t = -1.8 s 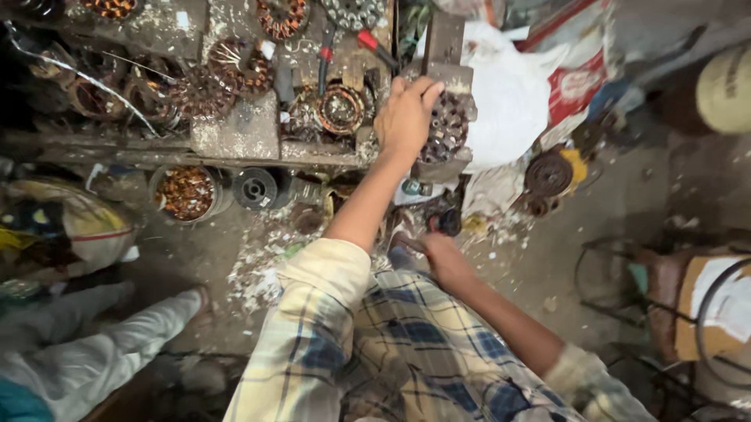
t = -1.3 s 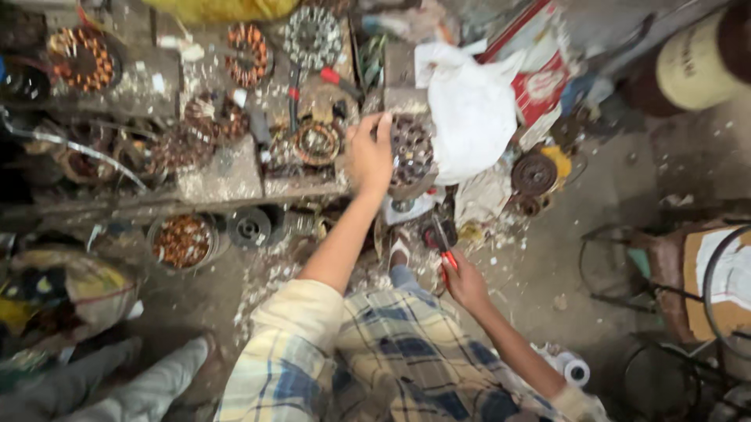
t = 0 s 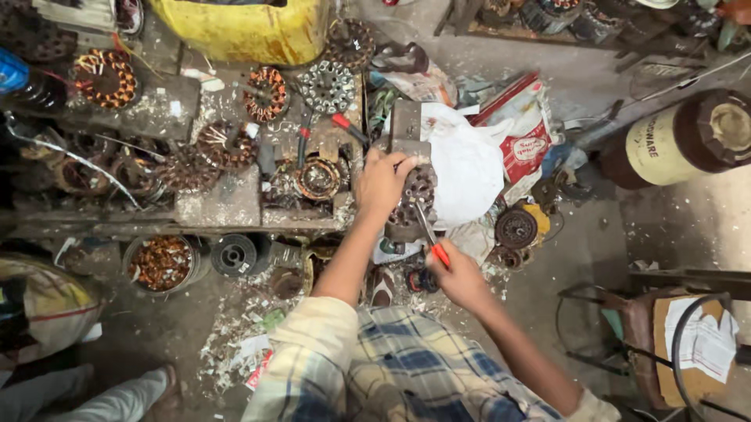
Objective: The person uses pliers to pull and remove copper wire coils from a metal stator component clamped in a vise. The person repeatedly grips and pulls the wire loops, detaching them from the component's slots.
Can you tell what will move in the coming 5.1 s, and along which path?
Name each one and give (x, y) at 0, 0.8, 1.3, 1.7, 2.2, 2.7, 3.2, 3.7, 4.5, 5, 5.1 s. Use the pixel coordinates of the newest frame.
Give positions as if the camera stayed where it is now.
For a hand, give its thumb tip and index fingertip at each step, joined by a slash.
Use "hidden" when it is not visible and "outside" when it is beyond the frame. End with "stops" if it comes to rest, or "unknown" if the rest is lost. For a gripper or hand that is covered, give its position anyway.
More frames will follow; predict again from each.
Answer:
red-handled long-nose pliers: (435, 245) (429, 238) (428, 266) (412, 260) (423, 260) (420, 250) (430, 249) (431, 249) (433, 315) (445, 251) (444, 237)
left hand: (415, 160)/(407, 159) (409, 160)/(403, 159) (401, 157)/(395, 157) (400, 158)/(394, 159) (404, 158)/(396, 159) (407, 159)/(399, 158) (403, 160)/(397, 163) (399, 156)/(393, 155) (385, 163)/(378, 163) (407, 159)/(399, 156) (405, 159)/(397, 158)
right hand: (432, 257)/(440, 253) (429, 244)/(429, 235) (436, 272)/(410, 264) (423, 247)/(397, 259) (431, 249)/(405, 260) (435, 243)/(408, 240) (419, 253)/(422, 260) (440, 259)/(439, 248) (423, 313)/(422, 309) (454, 264)/(457, 254) (452, 259)/(458, 251)

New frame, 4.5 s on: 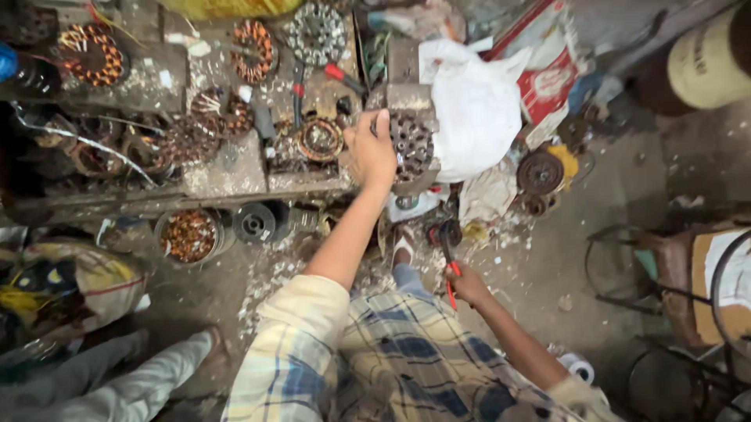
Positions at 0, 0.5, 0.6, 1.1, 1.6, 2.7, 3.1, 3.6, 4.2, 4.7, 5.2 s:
red-handled long-nose pliers: (451, 266) (456, 200) (454, 186) (443, 199) (443, 205) (431, 257) (438, 214) (438, 201) (439, 206) (440, 189) (440, 187)
left hand: (385, 112)/(379, 113) (409, 104)/(401, 103) (406, 105)/(399, 105) (411, 109)/(409, 109) (399, 106)/(395, 107) (394, 114)/(386, 115) (410, 104)/(402, 104) (416, 112)/(410, 110) (410, 113)/(403, 113) (409, 104)/(404, 99) (410, 101)/(404, 95)
right hand: (440, 265)/(439, 261) (466, 212)/(469, 202) (464, 207)/(470, 199) (442, 208)/(445, 196) (449, 198)/(440, 203) (423, 257)/(421, 254) (440, 224)/(446, 217) (448, 221)/(449, 207) (433, 218)/(440, 213) (430, 202)/(436, 189) (434, 186)/(424, 193)

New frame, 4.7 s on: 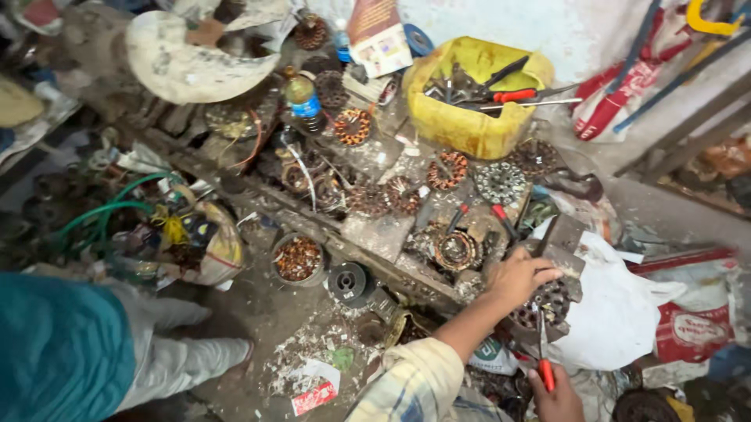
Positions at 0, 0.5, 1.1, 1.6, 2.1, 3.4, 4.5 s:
left hand: (561, 273)/(555, 266) (562, 271)/(555, 264) (553, 277)/(551, 274) (552, 273)/(551, 268) (548, 266)/(544, 262) (542, 272)/(539, 271) (552, 270)/(549, 266)
right hand: (529, 369)/(539, 360) (545, 355)/(528, 356) (537, 379)/(544, 375) (526, 358)/(535, 360) (544, 360)/(548, 350) (534, 364)/(538, 373) (531, 357)/(523, 362)

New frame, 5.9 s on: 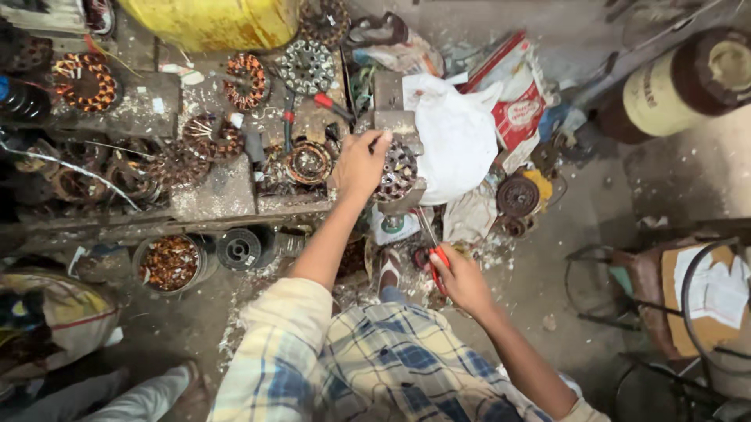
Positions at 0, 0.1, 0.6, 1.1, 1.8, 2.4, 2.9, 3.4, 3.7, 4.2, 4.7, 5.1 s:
red-handled long-nose pliers: (435, 252) (430, 240) (426, 219) (425, 224) (423, 219) (423, 221) (423, 218) (421, 214) (422, 243) (405, 220) (426, 201) (434, 249)
left hand: (386, 138)/(380, 136) (391, 132)/(383, 129) (397, 134)/(394, 132) (402, 135)/(398, 133) (400, 132)/(395, 132) (396, 133)/(389, 131) (391, 134)/(385, 132) (389, 132)/(383, 132) stops
right hand: (432, 255)/(437, 257) (430, 249)/(433, 240) (435, 233)/(439, 225) (425, 236)/(434, 230) (418, 229)/(419, 231) (415, 241)/(407, 228) (419, 227)/(412, 228) (417, 224)/(422, 207) (426, 251)/(404, 248) (403, 225)/(401, 232) (445, 204)/(439, 195) (426, 250)/(425, 238)

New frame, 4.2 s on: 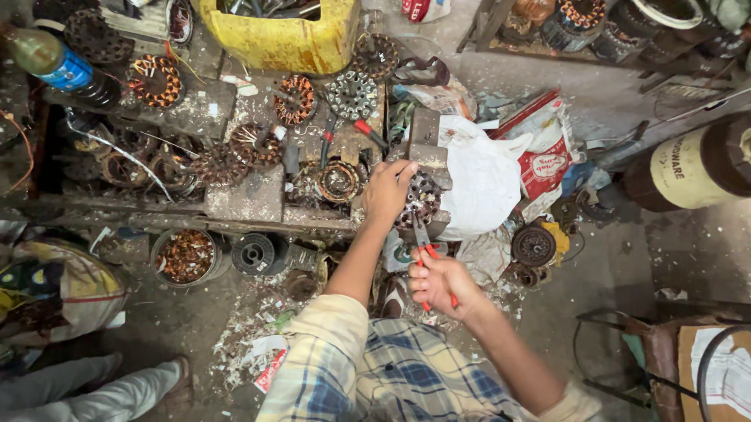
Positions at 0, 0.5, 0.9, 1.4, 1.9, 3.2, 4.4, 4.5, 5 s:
red-handled long-nose pliers: (425, 251) (447, 236) (449, 285) (422, 325) (454, 262) (451, 249) (437, 309) (444, 294) (456, 264)
right hand: (423, 256)/(419, 262) (466, 242)/(461, 233) (441, 284)/(441, 272) (417, 327)/(420, 325) (450, 271)/(452, 271) (445, 255)/(453, 255) (431, 306)/(428, 304) (437, 291)/(437, 290) (459, 276)/(462, 272)

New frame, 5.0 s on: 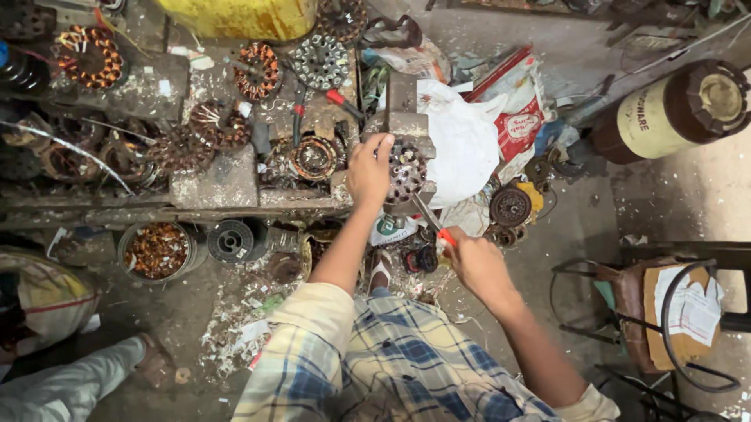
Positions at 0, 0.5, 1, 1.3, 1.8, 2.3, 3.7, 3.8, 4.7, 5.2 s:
red-handled long-nose pliers: (441, 232) (434, 238) (428, 232) (429, 222) (428, 224) (428, 230) (427, 237) (429, 237) (423, 239) (414, 227)
left hand: (389, 138)/(384, 136) (388, 140)/(385, 138) (384, 143)/(381, 142) (385, 139)/(382, 138) (386, 137)/(382, 136) (384, 136)/(378, 132) (378, 140)/(372, 136) stops
right hand: (445, 244)/(447, 239) (438, 238)/(428, 246) (423, 243)/(417, 245) (429, 225)/(434, 216) (428, 227)/(432, 224) (424, 233)/(425, 227) (427, 244)/(427, 241) (430, 246)/(430, 244) (429, 241)/(417, 244) (412, 231)/(413, 225)

